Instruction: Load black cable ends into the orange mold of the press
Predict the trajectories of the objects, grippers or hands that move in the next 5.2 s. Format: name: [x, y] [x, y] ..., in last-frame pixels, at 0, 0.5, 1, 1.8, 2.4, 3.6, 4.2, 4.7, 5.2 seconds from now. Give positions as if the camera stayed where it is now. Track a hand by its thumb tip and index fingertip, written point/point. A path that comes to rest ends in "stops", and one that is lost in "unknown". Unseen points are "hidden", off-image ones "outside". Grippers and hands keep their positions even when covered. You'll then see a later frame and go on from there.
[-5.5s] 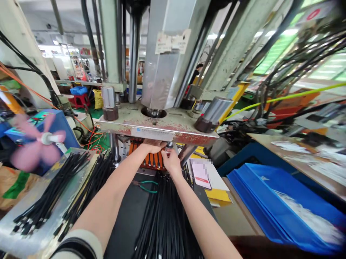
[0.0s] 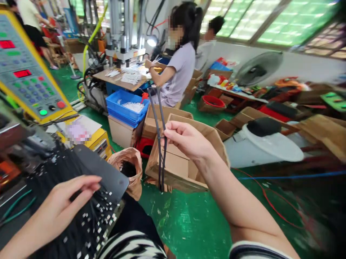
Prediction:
green-handled cutters: [13, 210] [13, 210] [13, 210] [13, 210] [9, 233] [14, 242] [14, 243] [29, 229] [41, 228]
small bunch of black cables: [162, 138] [45, 183] [19, 190] hidden outside outside outside outside outside
left hand: [89, 191]/[98, 180] [48, 177]/[56, 192] [15, 191]/[29, 202] unknown
right hand: [164, 131]/[167, 134] [25, 193]/[52, 184] [2, 207]/[26, 193] outside [15, 234]/[4, 229] [15, 239]/[16, 234] [19, 233]/[6, 231] [32, 224]/[24, 223] [41, 226]/[44, 224]

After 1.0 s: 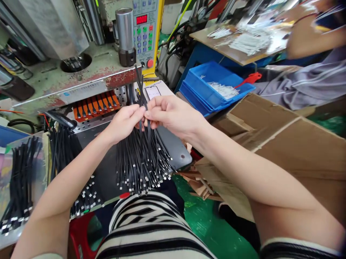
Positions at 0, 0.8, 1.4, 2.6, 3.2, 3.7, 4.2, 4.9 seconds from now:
green-handled cutters: [109, 130] [109, 130] [104, 139] [106, 145] [108, 145] [113, 144] [118, 148] [113, 151]
small bunch of black cables: [144, 109] outside [68, 171] [92, 164] [93, 152] [98, 170] [101, 169] [100, 156]
left hand: [149, 107]/[144, 122] outside [68, 165]/[75, 157] [89, 150]/[88, 149] [94, 151]/[97, 147] [97, 155]/[99, 151] [102, 156]/[101, 152] [102, 156]/[100, 154]
right hand: [139, 115]/[148, 114] [94, 174]/[97, 171] [108, 141]/[103, 135] [111, 143]/[110, 141] [116, 141]/[109, 136] [120, 140]/[115, 138] [123, 146]/[123, 146] [122, 147]/[122, 147]

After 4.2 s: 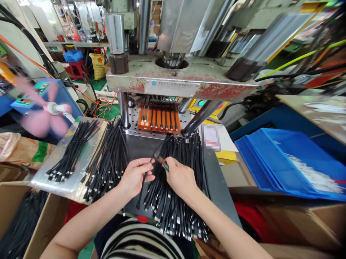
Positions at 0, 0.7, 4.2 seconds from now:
green-handled cutters: [164, 164] [158, 164] [140, 139]
small bunch of black cables: [145, 175] [148, 162] hidden
left hand: [154, 165]/[152, 160] [153, 164]/[149, 161] [164, 105]/[160, 107]
right hand: [168, 165]/[167, 165] [168, 165]/[167, 166] [171, 100]/[169, 106]

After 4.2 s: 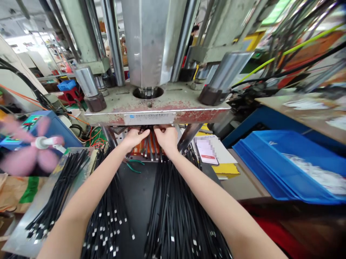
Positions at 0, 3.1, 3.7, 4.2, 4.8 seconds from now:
batch of molded black cables: [152, 142] outside [61, 187] [59, 191] [59, 191]
flat black cable: hidden hidden hidden [180, 222] [132, 202]
left hand: [149, 131]/[146, 134] outside [75, 189]/[64, 179] [112, 159]/[109, 159] [132, 170]/[136, 169]
right hand: [155, 126]/[155, 131] [161, 258]/[151, 237] [172, 181]/[179, 188] [182, 180]/[182, 177] [142, 184]/[137, 188]

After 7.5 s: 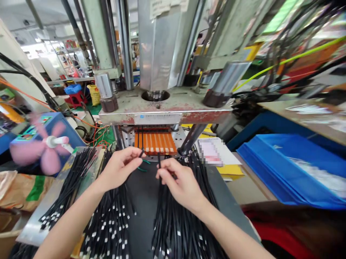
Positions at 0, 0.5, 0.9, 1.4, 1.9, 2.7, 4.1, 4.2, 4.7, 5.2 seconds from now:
flat black cable: [138, 160] [150, 162] [149, 133] [149, 140] [147, 145] [148, 138] stops
flat black cable: [159, 169] [155, 156] [155, 132] [153, 138] [151, 144] [152, 138] stops
flat black cable: hidden hidden hidden hidden hidden [128, 154] [156, 142] [160, 138] [158, 134] [157, 145]
flat black cable: hidden hidden hidden hidden hidden [173, 169] [163, 140] [164, 137] [161, 136] [162, 145]
left hand: [141, 159]/[141, 160] [163, 136]/[157, 139] [154, 139]/[154, 132] [151, 153]/[154, 144] [151, 132]/[152, 130] [128, 158]/[131, 153] [166, 115]/[168, 117] [171, 113]/[172, 115] [155, 157]/[161, 151] [162, 138]/[161, 134]
right hand: [160, 169]/[160, 173] [150, 172]/[147, 175] [151, 134]/[152, 139] [152, 135]/[149, 133] [155, 140]/[156, 140] [175, 167]/[172, 163] [160, 153]/[157, 152] [159, 149]/[157, 149] [157, 135]/[156, 138] [163, 135]/[161, 134]

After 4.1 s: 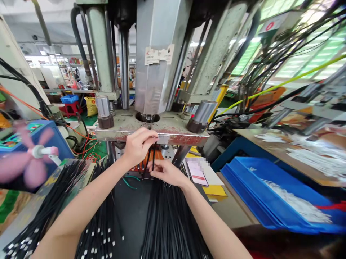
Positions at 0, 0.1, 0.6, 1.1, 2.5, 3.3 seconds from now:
flat black cable: [147, 160] [151, 156] [149, 152] [148, 162] [149, 160] hidden
flat black cable: hidden hidden hidden hidden [142, 178] [155, 169]
flat black cable: hidden hidden hidden hidden [158, 181] [159, 172]
left hand: [156, 137]/[158, 139] [160, 136]/[161, 137] [146, 175]/[152, 169] [153, 156]/[152, 151] [148, 173]/[142, 185] [163, 158]/[164, 158]
right hand: [150, 171]/[147, 170] [149, 167]/[148, 167] [148, 153]/[147, 156] [154, 153]/[152, 152] [158, 183]/[151, 185] [155, 189]/[154, 193]

